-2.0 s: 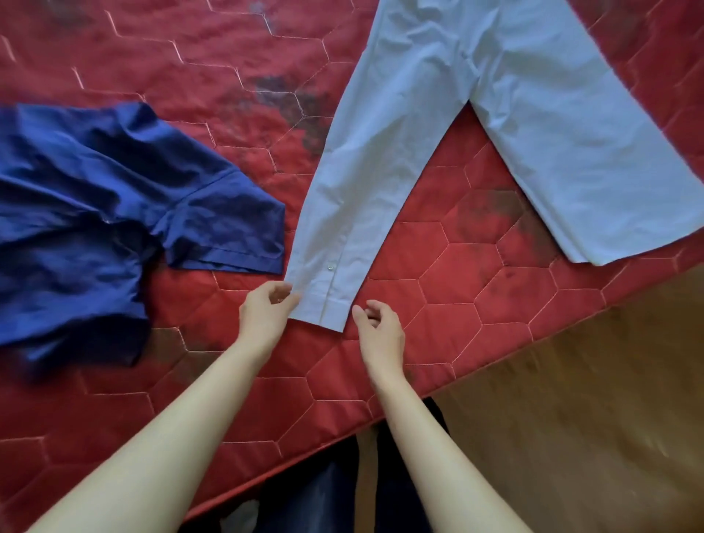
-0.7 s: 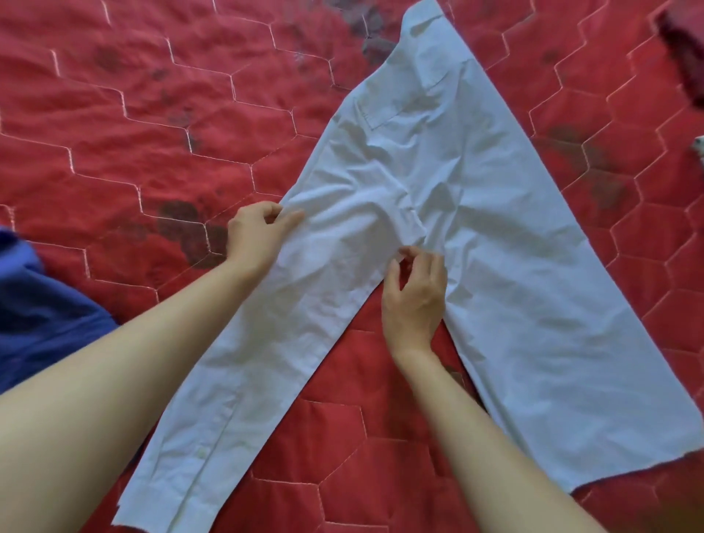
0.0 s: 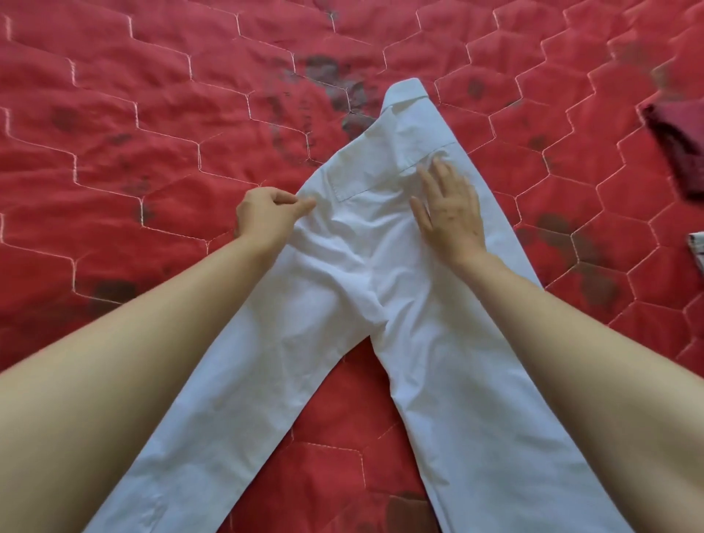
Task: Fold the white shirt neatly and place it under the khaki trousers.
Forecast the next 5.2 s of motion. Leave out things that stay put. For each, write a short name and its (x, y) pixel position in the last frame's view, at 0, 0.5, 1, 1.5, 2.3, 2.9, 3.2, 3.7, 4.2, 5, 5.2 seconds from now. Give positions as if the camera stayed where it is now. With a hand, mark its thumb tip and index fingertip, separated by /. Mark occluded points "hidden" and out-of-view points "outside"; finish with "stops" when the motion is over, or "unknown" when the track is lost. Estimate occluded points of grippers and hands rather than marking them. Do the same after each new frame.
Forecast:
white long-sleeved shirt: (424, 324) (424, 323) (424, 323) (424, 323) (382, 367) (425, 366) (475, 336) (458, 286) (463, 309) stops
left hand: (314, 198)/(301, 199) (381, 235)/(380, 200) (263, 356)/(259, 316) (166, 485)/(167, 430) outside (184, 519)/(184, 466) (508, 275)/(505, 264) (651, 200)/(661, 163) (466, 269)/(437, 237) (414, 293)/(388, 264) (415, 297)/(390, 268)
right hand: (415, 197)/(423, 165) (429, 180)/(434, 148) (398, 186)/(407, 154) (284, 314)/(293, 271) outside outside/(217, 525) (539, 287)/(545, 283) (691, 206)/(700, 196) (513, 228)/(504, 201) (376, 197)/(379, 175) (321, 198)/(334, 181)

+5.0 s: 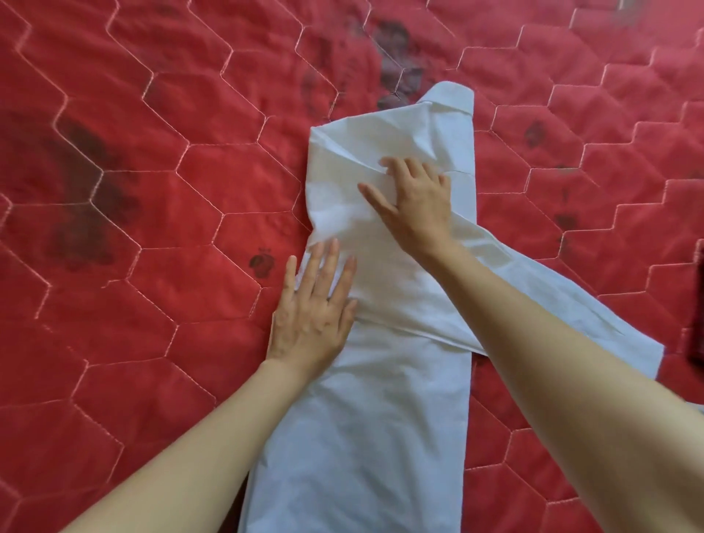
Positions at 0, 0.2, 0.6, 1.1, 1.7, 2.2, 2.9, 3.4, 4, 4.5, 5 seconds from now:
white long-sleeved shirt: (385, 335) (388, 328) (385, 329) (382, 329) (382, 329) (382, 329) (362, 313) (391, 385) (375, 363) stops
left hand: (350, 294)/(343, 254) (350, 298)/(345, 259) (355, 303)/(352, 260) (368, 204)/(356, 165) (371, 205)/(358, 163) (335, 307)/(331, 267) (465, 320)/(468, 277) (455, 304)/(436, 344) (286, 362)/(283, 343) (328, 389)/(325, 341) (317, 483)/(333, 434)
right hand: (363, 184)/(382, 167) (315, 158)/(341, 151) (315, 151)/(329, 150) (420, 242)/(430, 210) (403, 159)/(405, 125) (474, 312)/(493, 282) (616, 344)/(670, 366) (400, 376)/(413, 367) (452, 295)/(471, 261) (435, 260)/(462, 228) (390, 467)/(407, 427)

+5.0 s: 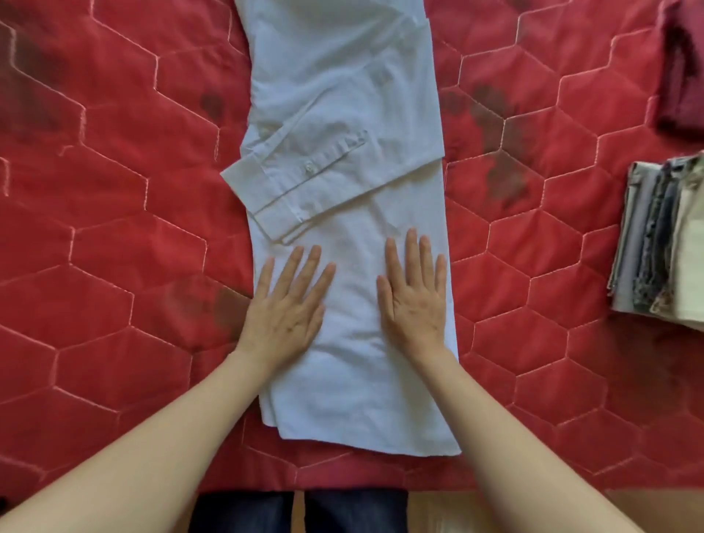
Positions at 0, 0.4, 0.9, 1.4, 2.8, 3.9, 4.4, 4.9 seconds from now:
white long-sleeved shirt: (347, 181) (347, 181) (340, 191) (347, 197) (343, 203) (343, 203) (348, 198) (341, 255)
left hand: (320, 299)/(326, 260) (282, 380)/(268, 344) (251, 376)/(247, 382) (286, 404)/(280, 406) (293, 358)/(281, 317) (298, 464)/(292, 401) (283, 411)/(308, 403) outside
right hand: (384, 276)/(394, 241) (402, 397)/(405, 358) (407, 378)/(431, 344) (447, 393)/(444, 408) (404, 366)/(423, 333) (397, 457)/(423, 402) (423, 405)/(400, 387) (479, 531)/(460, 529)

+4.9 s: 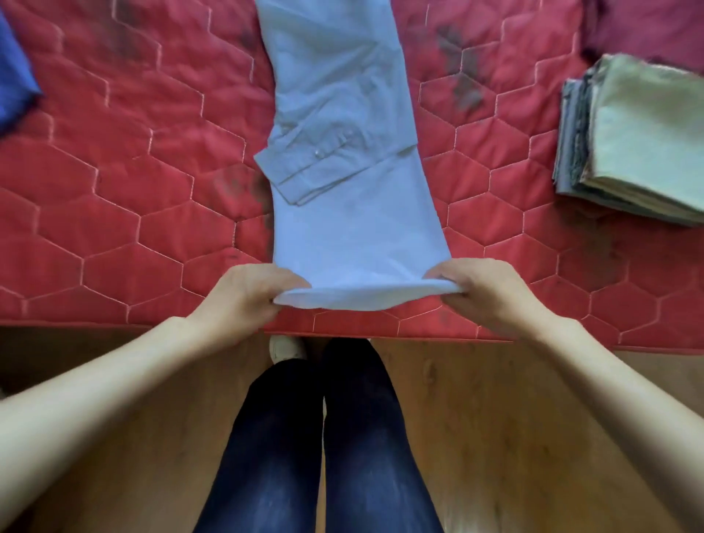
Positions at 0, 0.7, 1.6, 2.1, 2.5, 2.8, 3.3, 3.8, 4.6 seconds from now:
white long-sleeved shirt: (343, 143) (324, 129) (329, 138) (328, 106) (327, 102) (327, 101) (323, 104) (324, 107) (324, 111)
left hand: (277, 296)/(301, 299) outside (252, 48)/(242, 44) (272, 176)/(265, 173) (281, 186)/(270, 184) (279, 184)/(274, 185) (262, 185)/(256, 184) (261, 191)/(260, 190) (261, 158)/(259, 149)
right hand: (444, 291)/(430, 289) outside (374, 11)/(376, 16) (406, 162)/(410, 156) (412, 167)/(413, 164) (412, 167)/(412, 166) (420, 162)/(419, 161) (416, 164)/(415, 168) (407, 145)/(409, 150)

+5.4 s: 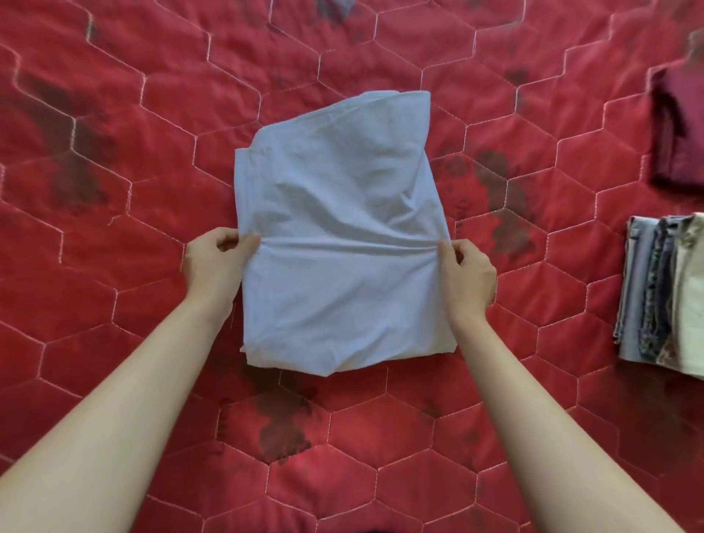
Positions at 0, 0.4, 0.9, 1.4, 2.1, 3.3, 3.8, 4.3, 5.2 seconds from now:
white long-sleeved shirt: (343, 240) (343, 241) (343, 250) (343, 248) (344, 239) (347, 224) (347, 222) (342, 233) (339, 240)
left hand: (258, 232)/(255, 233) (243, 172)/(243, 189) (243, 137)/(245, 157) (248, 141)/(237, 124) (242, 152)/(244, 151) (285, 352)/(264, 350) (276, 332)/(275, 333) (243, 356)/(243, 363) (259, 383)/(254, 378)
right hand: (447, 238)/(441, 248) (436, 178)/(434, 192) (431, 121)/(438, 151) (414, 114)/(429, 107) (419, 126)/(428, 125) (440, 343)/(436, 331) (443, 338)/(436, 328) (444, 349)/(453, 337) (440, 360)/(441, 353)

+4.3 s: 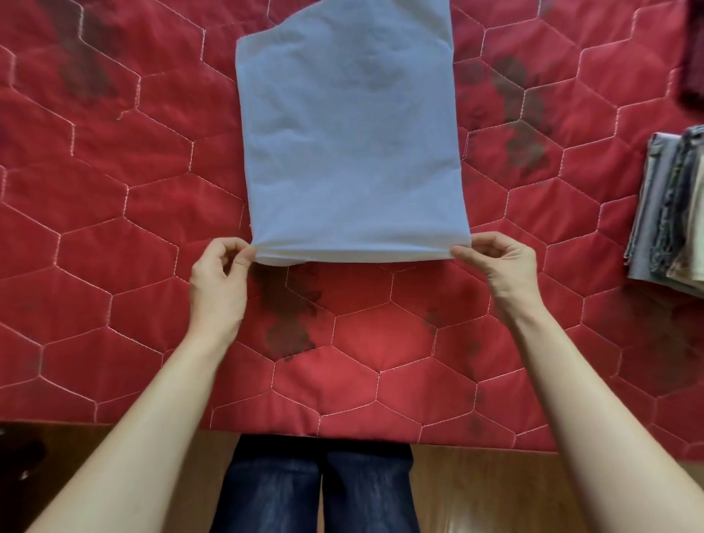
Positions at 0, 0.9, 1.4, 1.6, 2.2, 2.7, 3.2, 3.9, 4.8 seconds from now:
white long-sleeved shirt: (352, 132) (349, 145) stops
left hand: (251, 246)/(251, 248) (266, 280)/(262, 270) (215, 266)/(231, 235) (328, 220)/(330, 188) (334, 215)/(331, 179) (342, 162)/(344, 120) (330, 84)/(329, 38) (347, 214)/(347, 169) (269, 256)/(285, 253)
right hand: (451, 252)/(460, 239) (446, 270)/(447, 263) (476, 263)/(467, 234) (352, 215)/(355, 186) (354, 214)/(357, 181) (356, 159)/(361, 121) (387, 66)/(396, 25) (376, 218)/(384, 176) (441, 248)/(434, 244)

